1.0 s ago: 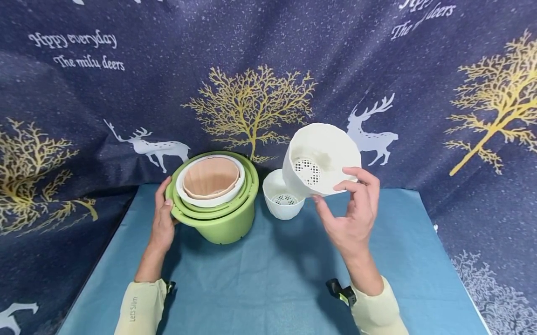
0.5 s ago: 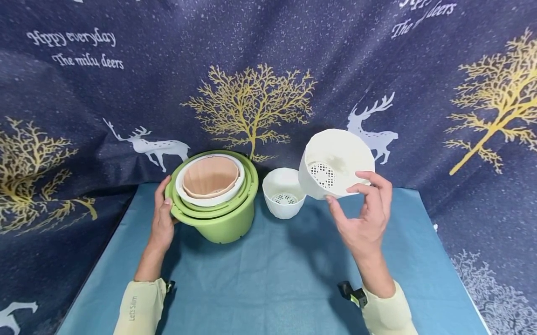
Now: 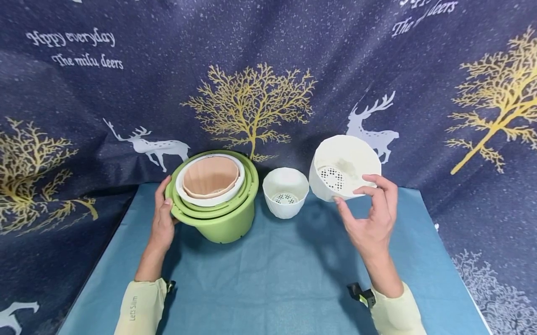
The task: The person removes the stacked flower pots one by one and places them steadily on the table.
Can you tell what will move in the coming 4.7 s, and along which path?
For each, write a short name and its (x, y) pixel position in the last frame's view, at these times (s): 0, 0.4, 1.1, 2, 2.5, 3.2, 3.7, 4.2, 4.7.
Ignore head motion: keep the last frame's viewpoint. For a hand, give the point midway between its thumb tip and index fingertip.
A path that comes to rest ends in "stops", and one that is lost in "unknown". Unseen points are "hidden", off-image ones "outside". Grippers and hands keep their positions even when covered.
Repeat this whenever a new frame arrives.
white ribbed flower pot: (345, 169) (346, 173) (342, 179) (335, 189) stops
right hand: (347, 196) (348, 198) (345, 199) (339, 206) (337, 208) (336, 206) (336, 204) (335, 198) (326, 190)

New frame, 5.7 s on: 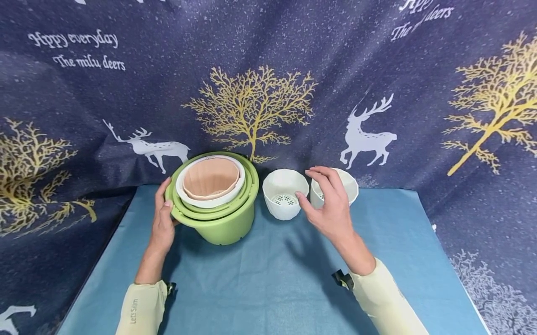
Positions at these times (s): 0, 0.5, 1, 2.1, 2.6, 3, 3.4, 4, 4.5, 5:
right hand: (300, 182) (284, 182) (265, 185) (228, 191) (219, 198) (218, 201) (218, 201) (220, 203) (220, 200) (219, 198)

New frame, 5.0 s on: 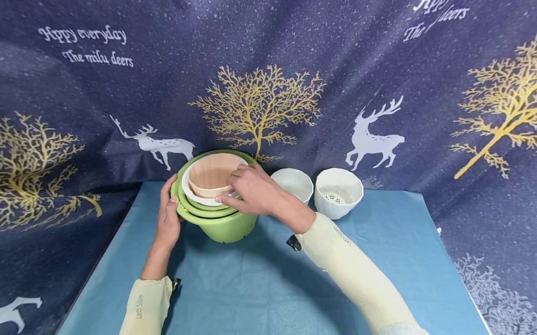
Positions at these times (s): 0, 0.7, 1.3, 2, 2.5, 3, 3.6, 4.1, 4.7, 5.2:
peach ribbed flower pot: (216, 177) (216, 172) (216, 167) (219, 162) (222, 158) (231, 153) (248, 152) (264, 152) (283, 152) (300, 153)
right hand: (224, 197) (226, 190) (227, 187) (231, 182) (233, 181) (238, 174) (253, 172) (272, 177) (291, 179) (308, 180)

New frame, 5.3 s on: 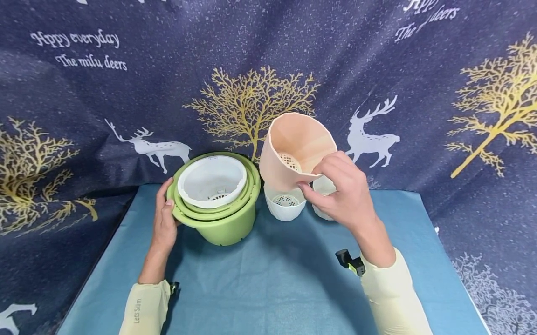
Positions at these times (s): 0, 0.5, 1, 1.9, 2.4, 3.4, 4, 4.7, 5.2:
peach ribbed flower pot: (297, 154) (309, 155) (322, 160) (347, 170) (360, 175) (390, 181) (403, 184) (403, 187) (397, 190)
right hand: (306, 181) (320, 184) (332, 191) (353, 201) (366, 206) (393, 208) (402, 208) (400, 209) (393, 211)

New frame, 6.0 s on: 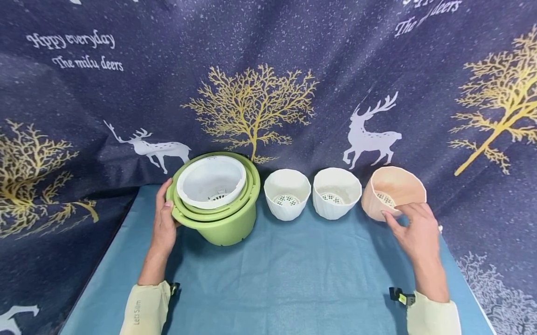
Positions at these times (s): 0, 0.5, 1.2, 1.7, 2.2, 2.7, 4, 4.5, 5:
right hand: (390, 213) (387, 215) (385, 213) (384, 211) (384, 209) (378, 204) (334, 200) (308, 201) (285, 202)

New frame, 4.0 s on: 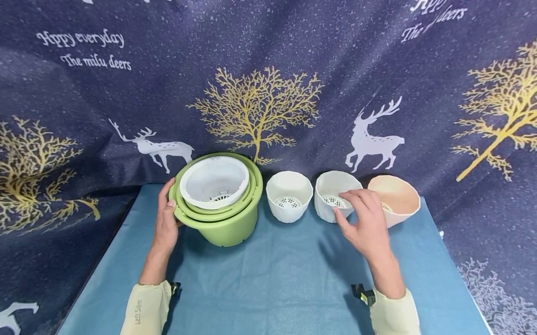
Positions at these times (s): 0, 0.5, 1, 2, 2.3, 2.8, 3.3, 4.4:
right hand: (337, 202) (311, 203) (288, 204) (253, 200) (244, 199) (229, 199) (222, 202) (222, 209)

